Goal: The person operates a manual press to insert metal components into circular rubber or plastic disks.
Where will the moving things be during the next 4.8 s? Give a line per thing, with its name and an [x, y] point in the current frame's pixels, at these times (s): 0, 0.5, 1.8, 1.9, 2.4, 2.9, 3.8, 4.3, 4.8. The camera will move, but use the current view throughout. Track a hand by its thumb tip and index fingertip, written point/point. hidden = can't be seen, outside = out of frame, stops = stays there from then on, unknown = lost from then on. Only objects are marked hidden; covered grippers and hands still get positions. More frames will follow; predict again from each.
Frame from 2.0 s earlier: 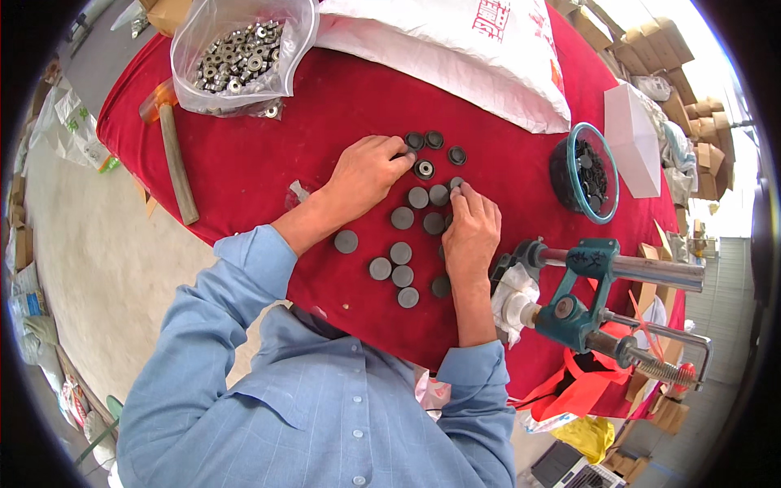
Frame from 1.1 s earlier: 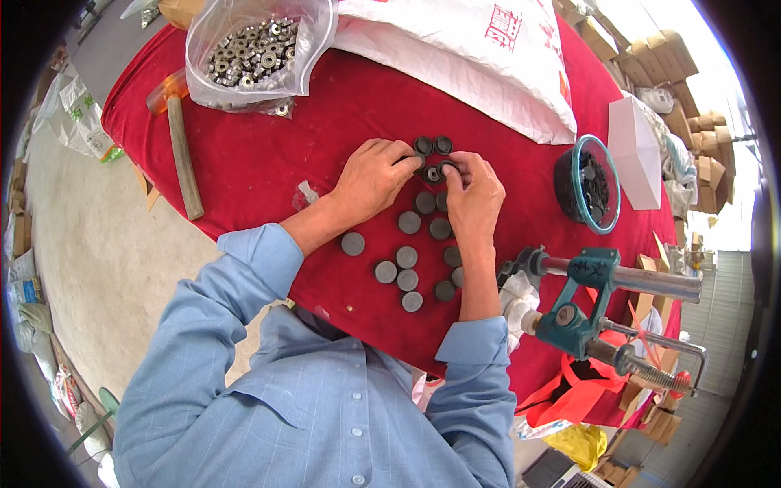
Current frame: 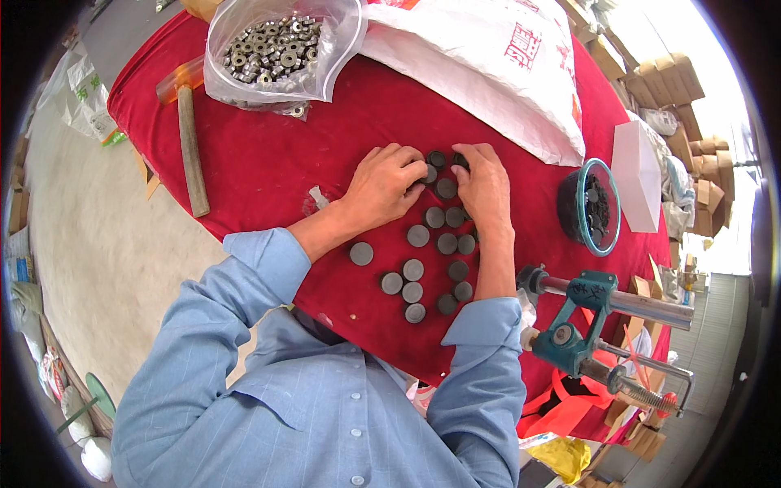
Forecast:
bunch of dark gray disks: [430, 259] [430, 259] [430, 259] [430, 259] [430, 259] [430, 259] [430, 259] [432, 225] [436, 231]
dark round cap: [460, 161] [438, 160] [428, 172] [426, 172] [433, 171] [449, 219] [396, 172] hidden hidden
dark round cap: [437, 159] [422, 174] [411, 172] [410, 170] [409, 168] [436, 215] [375, 182] hidden hidden
left hand: [417, 187]/[421, 174] [414, 187]/[419, 170] [419, 180]/[425, 162] [417, 180]/[424, 162] [424, 180]/[428, 161] [431, 225]/[449, 201] [306, 249]/[309, 222] [401, 256]/[403, 175] [399, 248]/[411, 182]
right hand: [459, 168]/[455, 144] [436, 167]/[445, 150] [432, 175]/[438, 166] [429, 179]/[435, 165] [433, 184]/[443, 165] [451, 229]/[464, 210] [431, 319]/[486, 300] [429, 248]/[482, 227] [484, 265]/[508, 236]

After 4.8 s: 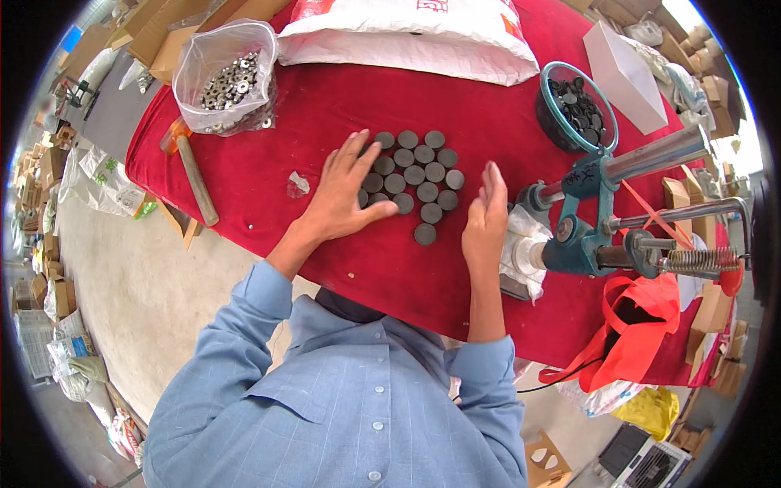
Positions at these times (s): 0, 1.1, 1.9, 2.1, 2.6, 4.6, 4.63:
left hand: [388, 208]/[376, 144] [424, 230]/[432, 195] [440, 209]/[438, 173] [439, 202]/[437, 169] [442, 177]/[439, 137] [356, 204]/[357, 167] [355, 206]/[353, 167]
right hand: [478, 201]/[492, 164] [461, 223]/[465, 192] [453, 225]/[464, 194] [456, 225]/[466, 196] [453, 226]/[458, 198] stops

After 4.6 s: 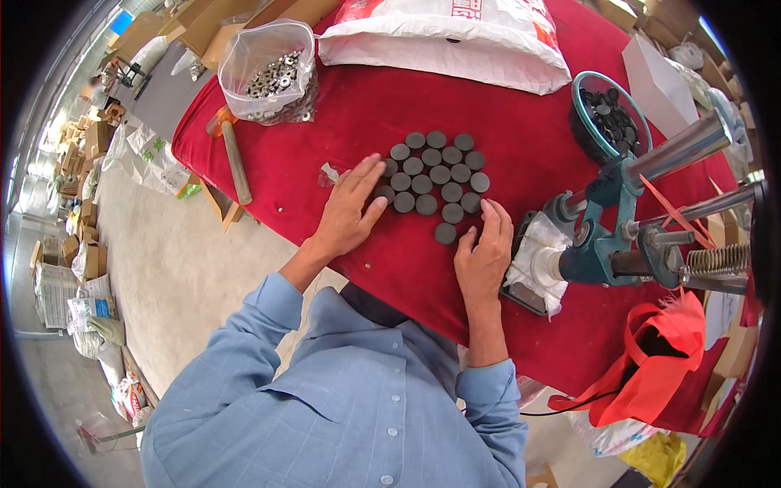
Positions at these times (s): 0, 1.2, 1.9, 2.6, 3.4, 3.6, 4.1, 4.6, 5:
bunch of dark gray disks: [433, 178] [445, 176] [445, 190] [443, 196] [456, 191] [445, 192] stops
left hand: [382, 200]/[383, 163] [427, 182]/[409, 135] [442, 170]/[449, 133] [430, 148]/[444, 133] [436, 227]/[449, 195] [391, 208]/[389, 173] [369, 216]/[365, 188] [379, 226]/[381, 201] [378, 226]/[381, 202]
right hand: [473, 230]/[485, 201] [487, 234]/[517, 194] [488, 238]/[514, 192] [489, 238]/[516, 193] [488, 221]/[495, 181] [486, 205]/[488, 174] [494, 189]/[494, 176] [446, 238]/[434, 209] [440, 238]/[431, 213]

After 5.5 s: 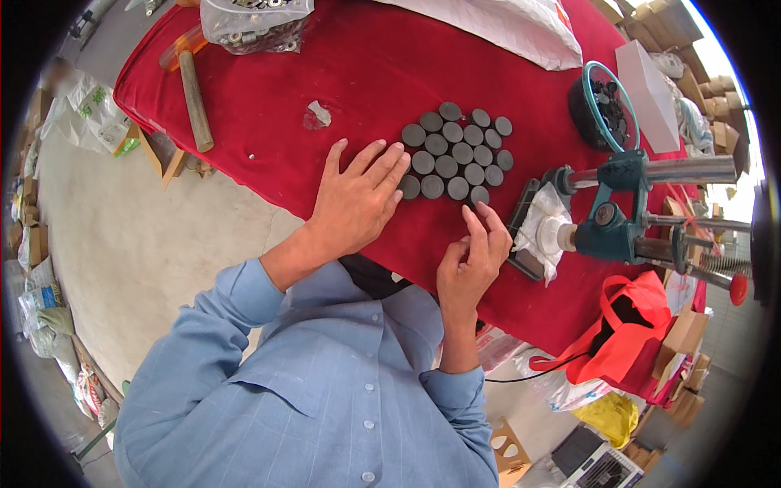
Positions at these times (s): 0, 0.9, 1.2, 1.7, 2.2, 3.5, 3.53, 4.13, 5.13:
bunch of dark gray disks: [456, 152] [466, 154] [466, 152] [461, 153] [461, 145] [447, 140] [446, 140] [442, 156] [450, 144]
left hand: [393, 193]/[404, 158] [434, 162]/[447, 128] [434, 166]/[444, 134] [426, 185]/[427, 119] [433, 207]/[417, 122] [452, 103]/[446, 68] [456, 101]/[454, 71] [500, 140]/[516, 133] [407, 87]/[418, 61]
right hand: [464, 242]/[466, 207] [474, 215]/[485, 180] [465, 237]/[477, 200] [450, 223]/[473, 187] [482, 192]/[510, 158] [485, 204]/[513, 165] [485, 203]/[512, 164] [485, 201]/[512, 164] [491, 200]/[515, 163]

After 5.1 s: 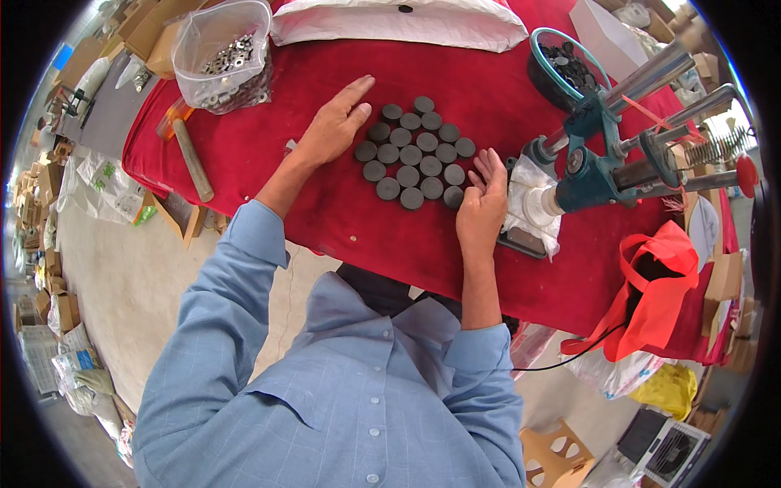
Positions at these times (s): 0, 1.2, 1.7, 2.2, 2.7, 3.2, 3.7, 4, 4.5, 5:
press lever with red knob: [708, 182] [708, 182] [708, 182] [708, 182] [708, 182] [703, 193] [691, 250] [630, 279] [636, 278] [704, 251]
dark gray disk: [388, 188] [388, 188] [384, 197] [433, 203] [530, 206] [522, 206] hidden hidden hidden hidden
dark gray disk: [454, 196] [454, 196] [454, 196] [454, 196] [454, 196] [454, 196] [446, 197] [441, 197] [482, 207] [532, 202]
left hand: [368, 106]/[373, 81] [389, 162]/[378, 129] [391, 215]/[393, 184] [435, 220]/[432, 182] [530, 219]/[528, 172] [534, 218]/[537, 171] [495, 208]/[503, 173] [438, 216]/[452, 198] [481, 222]/[480, 171] [538, 217]/[539, 161]
right hand: [476, 190]/[489, 148] [440, 196]/[483, 159] [438, 221]/[471, 180] [453, 251]/[465, 216] [632, 262]/[643, 239] [743, 177]/[736, 138] [720, 289]/[729, 257] [600, 374]/[616, 359] [611, 369]/[623, 352] [738, 255]/[739, 226]

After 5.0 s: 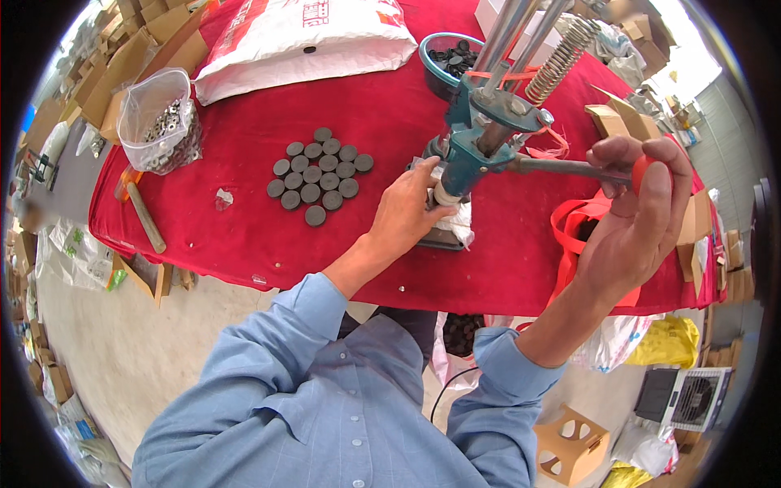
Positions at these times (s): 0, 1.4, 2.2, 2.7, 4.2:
press lever with red knob: [580, 170] [558, 187] [537, 228] [562, 172] [529, 228]
dark gray disk: [431, 198] hidden hidden hidden [463, 196]
dark gray disk: [315, 216] [315, 216] [373, 213] [429, 201] hidden
left hand: [450, 211]/[436, 159] [431, 207]/[420, 172] [383, 223]/[371, 186] [447, 212]/[437, 171] [356, 200]/[355, 179]
right hand: [657, 165]/[649, 136] [633, 232]/[648, 205] [550, 328]/[575, 299] [648, 190]/[650, 163] [529, 343]/[556, 317]

